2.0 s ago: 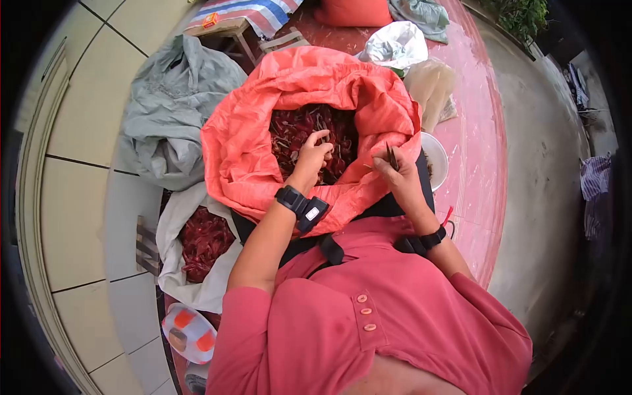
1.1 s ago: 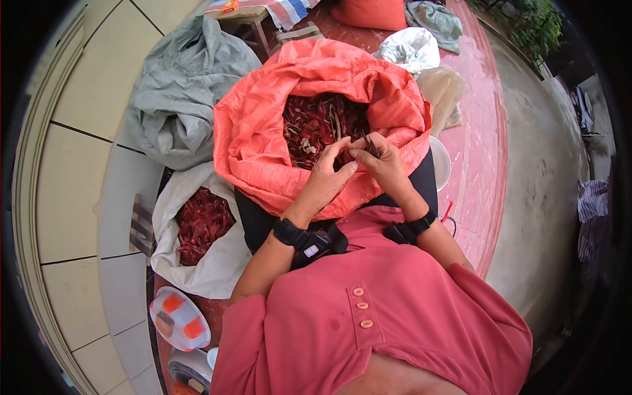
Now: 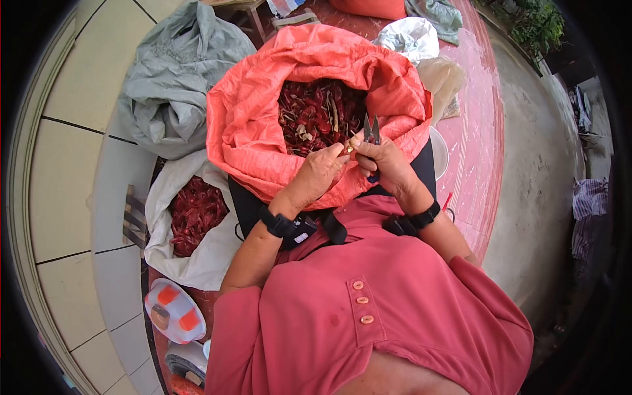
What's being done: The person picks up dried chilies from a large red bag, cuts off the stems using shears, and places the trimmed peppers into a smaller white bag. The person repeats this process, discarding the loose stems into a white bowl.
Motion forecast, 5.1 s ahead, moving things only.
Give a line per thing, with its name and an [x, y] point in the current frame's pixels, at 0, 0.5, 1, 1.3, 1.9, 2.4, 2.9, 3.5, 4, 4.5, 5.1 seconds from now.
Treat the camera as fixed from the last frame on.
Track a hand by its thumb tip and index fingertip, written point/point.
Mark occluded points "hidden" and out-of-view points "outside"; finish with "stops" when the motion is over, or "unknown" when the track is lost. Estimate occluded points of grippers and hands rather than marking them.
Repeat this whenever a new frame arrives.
small metal shears with blue handle: [371, 139] [374, 141] [460, 140] [456, 139] [418, 139] [416, 138] [367, 118] [360, 123] [363, 125] [355, 139] [358, 138]
dried red chili: [345, 151] [348, 154] [193, 199] hidden hidden hidden hidden hidden hidden hidden hidden
dried red chili: hidden hidden hidden hidden hidden [307, 126] [323, 122] [333, 137] [335, 137] [332, 142] [334, 150]
left hand: [349, 158]/[341, 155] [348, 159]/[345, 155] [197, 197]/[190, 186] [219, 164]/[213, 152] [327, 115]/[327, 102] [300, 121]/[303, 112] [308, 123]/[308, 110] [341, 147]/[338, 116] [335, 141]/[334, 124] [335, 145]/[328, 142] [337, 158]/[328, 158]
right hand: [356, 141]/[356, 144] [367, 134]/[363, 137] [447, 140]/[449, 135] [446, 130]/[441, 129] [407, 137]/[404, 139] [403, 137]/[400, 140] [344, 124]/[345, 119] [340, 133]/[340, 133] [343, 130]/[341, 133] [339, 137]/[342, 134] [345, 139]/[343, 142]

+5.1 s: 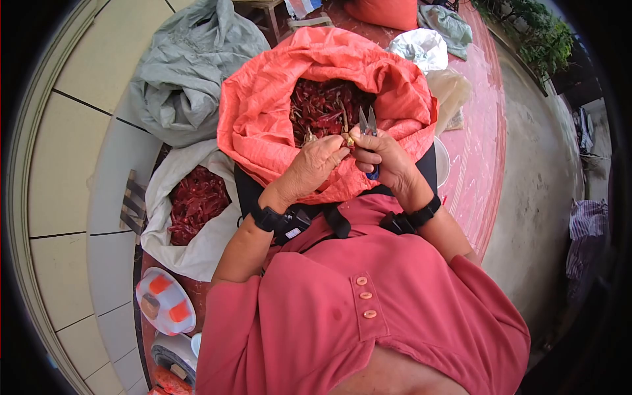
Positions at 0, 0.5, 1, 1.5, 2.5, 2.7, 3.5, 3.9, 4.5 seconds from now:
small metal shears with blue handle: [368, 133] [370, 133] [353, 146] [367, 142] [368, 135] [366, 136] [455, 150] [448, 148] [430, 146]
dried red chili: [345, 143] [341, 143] [341, 150] [341, 157] [341, 148] [342, 153] hidden hidden hidden
left hand: [348, 151]/[338, 151] [343, 150]/[333, 148] [336, 158]/[330, 159] [340, 161]/[333, 161] [335, 156]/[337, 143] [331, 158]/[337, 147] [192, 202]/[185, 188] [299, 126]/[301, 118] [320, 109]/[325, 100]
right hand: [357, 133]/[354, 137] [348, 146]/[350, 137] [348, 150]/[348, 148] [350, 151]/[347, 152] [352, 138]/[349, 141] [353, 141]/[351, 144] [443, 153]/[444, 150] [443, 138]/[436, 140] [421, 140]/[417, 144]

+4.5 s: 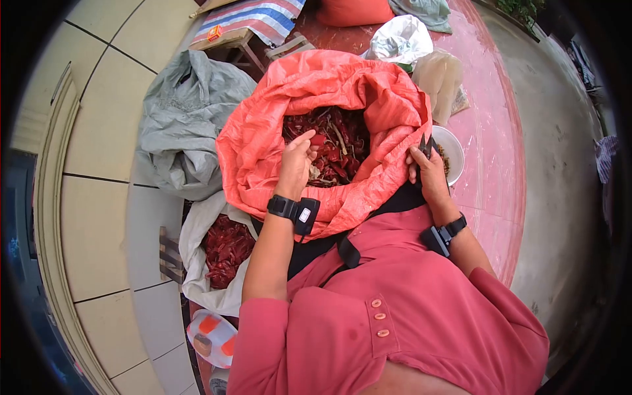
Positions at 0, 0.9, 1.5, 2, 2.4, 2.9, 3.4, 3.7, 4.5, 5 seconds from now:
small metal shears with blue handle: [426, 150] [364, 153] [348, 165] [393, 135] [458, 139] [427, 145] [427, 140] [391, 151] [370, 159] [368, 162]
dried red chili: [317, 141] [331, 174] [334, 170] [336, 180] [244, 209] hidden hidden hidden hidden hidden
left hand: [309, 144]/[313, 132] [339, 178]/[323, 158] [341, 174]/[338, 172] [344, 186]/[341, 168] [253, 205]/[242, 196] [277, 193]/[275, 180] [343, 171]/[342, 164] [341, 171]/[338, 163] [345, 178]/[340, 177] [341, 178]/[336, 178]
right hand: [415, 147]/[412, 153] [344, 167]/[344, 163] [343, 161]/[347, 156] [373, 135]/[373, 138] [444, 140]/[447, 138] [417, 141]/[414, 145] [415, 141]/[413, 146] [371, 158]/[372, 153] [350, 163]/[349, 170] [345, 166]/[348, 168]

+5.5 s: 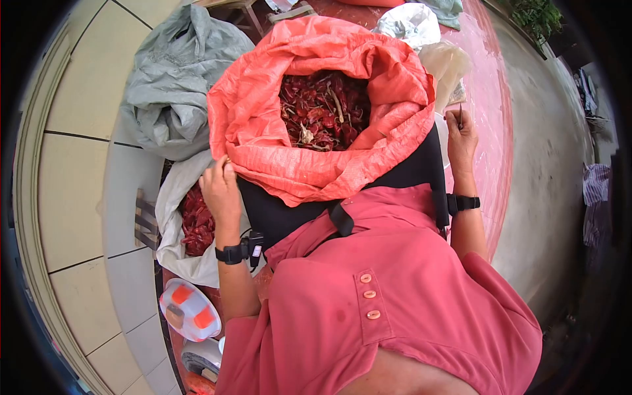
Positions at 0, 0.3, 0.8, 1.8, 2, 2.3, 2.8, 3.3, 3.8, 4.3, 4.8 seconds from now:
small metal shears with blue handle: [460, 119] [461, 127] [430, 122] [374, 135] [362, 140] [372, 134] [365, 146] [364, 158] [357, 169] [361, 169] [470, 125]
dried red chili: [244, 170] [203, 185] hidden hidden hidden hidden hidden hidden hidden hidden hidden
dried red chili: hidden hidden hidden [341, 134] [345, 140] [342, 150] [339, 157] [343, 170] [335, 181] [333, 184] [219, 183]
thin tan chili stem: hidden hidden hidden hidden hidden [356, 166] [344, 174] [373, 187] [372, 187] [378, 193] hidden
left hand: [229, 167]/[224, 156] [208, 180]/[200, 170] [343, 136]/[354, 125] [347, 138]/[342, 122] [347, 147]/[345, 132] [346, 157]/[346, 155] [338, 161]/[338, 155] [343, 173]/[347, 173] [329, 168]/[334, 183] [327, 177]/[349, 181] [219, 182]/[225, 173]
right hand: [449, 113]/[448, 114] [452, 117]/[447, 116] [422, 115]/[410, 121] [355, 135]/[356, 130] [354, 139]/[356, 132] [359, 143]/[355, 143] [347, 161]/[357, 157] [357, 170]/[364, 178] [351, 173]/[357, 181] [356, 174]/[358, 185] [456, 116]/[455, 126]

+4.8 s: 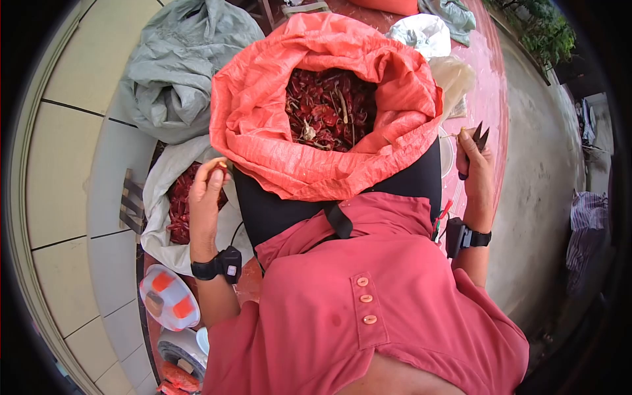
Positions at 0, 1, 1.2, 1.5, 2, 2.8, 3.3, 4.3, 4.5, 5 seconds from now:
small metal shears with blue handle: [477, 143] [441, 157] [408, 143] [375, 128] [380, 135] [377, 136] [364, 146] [459, 145] [458, 125] [427, 126]
dried red chili: hidden hidden [332, 137] [333, 150] [343, 142] [343, 147] [340, 161] hidden hidden hidden
left hand: [218, 170]/[224, 162] [339, 135]/[338, 132] [343, 138]/[341, 137] [347, 153]/[342, 149] [350, 147]/[345, 134] [347, 151]/[347, 151] [350, 166]/[350, 166] [199, 172]/[193, 173] [201, 178]/[197, 176] [309, 144]/[315, 143]
right hand: [465, 132]/[462, 141] [429, 157]/[428, 172] [391, 148]/[388, 152] [353, 134]/[353, 133] [357, 137]/[357, 135] [358, 136]/[358, 138] [354, 146]/[356, 161] [448, 140]/[450, 143] [448, 123]/[441, 122] [334, 117]/[334, 117]

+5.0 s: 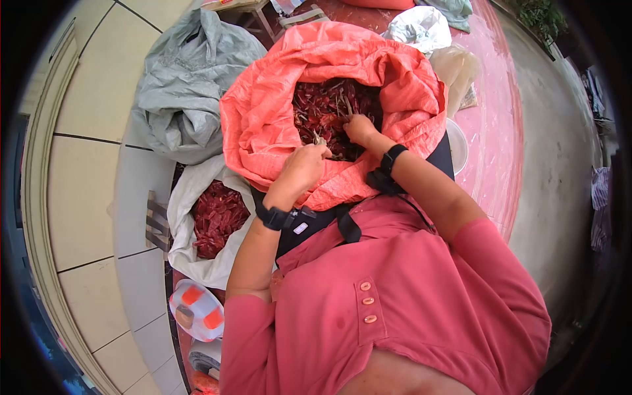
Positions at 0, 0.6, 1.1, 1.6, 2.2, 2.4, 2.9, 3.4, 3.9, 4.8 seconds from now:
small metal shears with blue handle: [431, 125] [389, 135] [490, 116] [479, 150] [476, 129] [449, 127] [368, 128] [383, 129] [383, 134] [377, 137]
dried red chili: hidden hidden hidden hidden hidden [334, 132] [330, 131] [210, 200] hidden hidden
thick pale woody stalk: [360, 115] [376, 119] [483, 96] [450, 154] hidden hidden hidden hidden hidden hidden
left hand: [319, 156]/[325, 154] [355, 142]/[351, 146] [354, 139]/[350, 136] [350, 119]/[347, 105] [338, 142]/[337, 132] [328, 139]/[329, 131] [327, 134]/[331, 131] [210, 200]/[203, 195] [318, 139]/[321, 131] [337, 152]/[343, 143]
right hand: [343, 124]/[344, 124] [379, 138]/[376, 140] [477, 110]/[476, 106] [472, 146]/[475, 139] [468, 127]/[464, 117] [440, 130]/[432, 122] [354, 135]/[353, 133] [372, 138]/[368, 133] [372, 143]/[369, 141] [359, 146]/[358, 143]

